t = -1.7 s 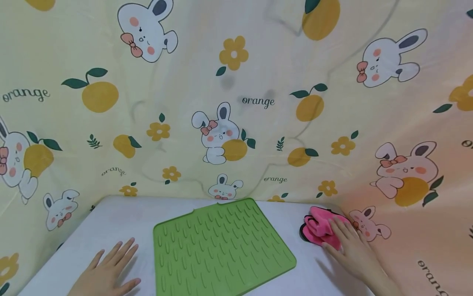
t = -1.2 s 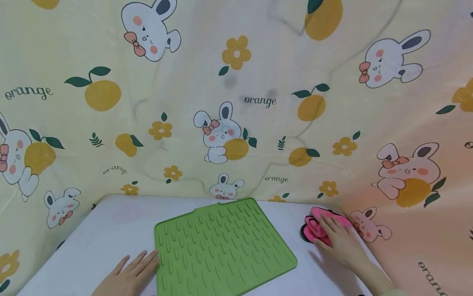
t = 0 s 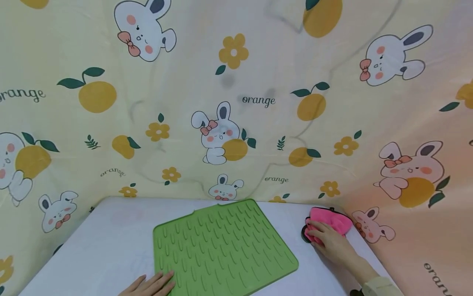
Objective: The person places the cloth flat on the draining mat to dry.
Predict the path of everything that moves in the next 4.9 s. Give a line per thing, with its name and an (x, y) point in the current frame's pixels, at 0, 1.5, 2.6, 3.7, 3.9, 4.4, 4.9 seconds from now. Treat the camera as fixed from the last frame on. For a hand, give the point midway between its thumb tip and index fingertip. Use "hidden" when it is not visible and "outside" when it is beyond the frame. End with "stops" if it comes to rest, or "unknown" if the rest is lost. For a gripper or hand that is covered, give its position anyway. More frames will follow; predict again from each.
pink cloth with black trim: (327, 223) (296, 214) (229, 240) (227, 254) stops
left hand: outside outside outside (180, 284) (184, 260) (201, 224) (213, 232)
right hand: (313, 237) (303, 215) (223, 262) (222, 271) (230, 253) (251, 222) (250, 228)

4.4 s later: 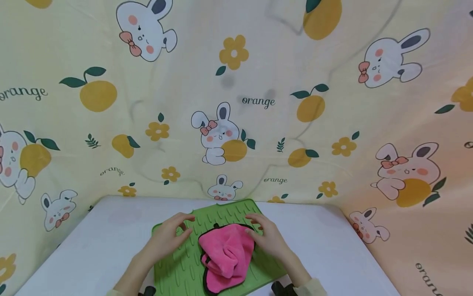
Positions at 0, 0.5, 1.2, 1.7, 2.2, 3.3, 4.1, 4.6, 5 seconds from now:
pink cloth with black trim: (227, 257) (227, 256) (227, 256) (227, 252) (227, 242) (228, 233) stops
left hand: (200, 224) (212, 232) (213, 237) (211, 227) (210, 220) (196, 221) (221, 233) (223, 239) (220, 237)
right hand: (250, 223) (248, 228) (249, 234) (253, 225) (253, 216) (256, 220) (240, 251) (237, 264) (240, 265)

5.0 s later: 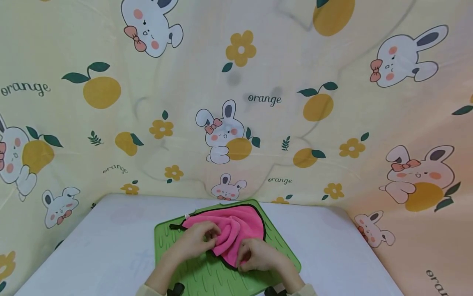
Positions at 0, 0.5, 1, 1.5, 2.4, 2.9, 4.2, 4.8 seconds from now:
left hand: (224, 238) (217, 231) (209, 227) (204, 229) (204, 229) (210, 255) (214, 258) (208, 260)
right hand: (243, 267) (251, 255) (266, 241) (272, 237) (268, 233) (271, 241) (270, 251) (269, 253)

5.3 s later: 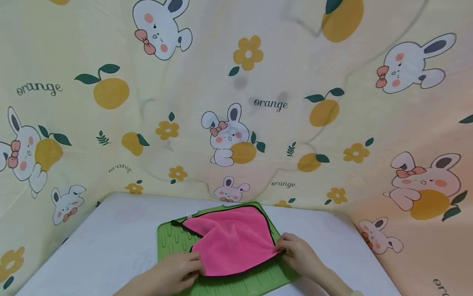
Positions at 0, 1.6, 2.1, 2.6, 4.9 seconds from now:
right hand: (284, 253) (287, 280) (287, 280) (285, 275) unknown

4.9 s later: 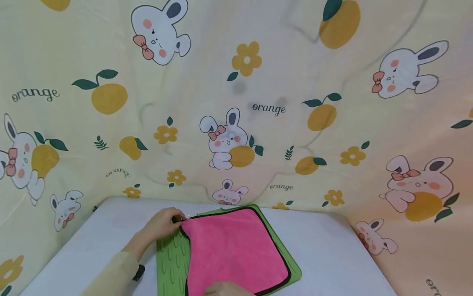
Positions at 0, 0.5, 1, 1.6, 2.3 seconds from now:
left hand: (189, 222) (187, 221) (185, 226) (196, 249) (206, 278)

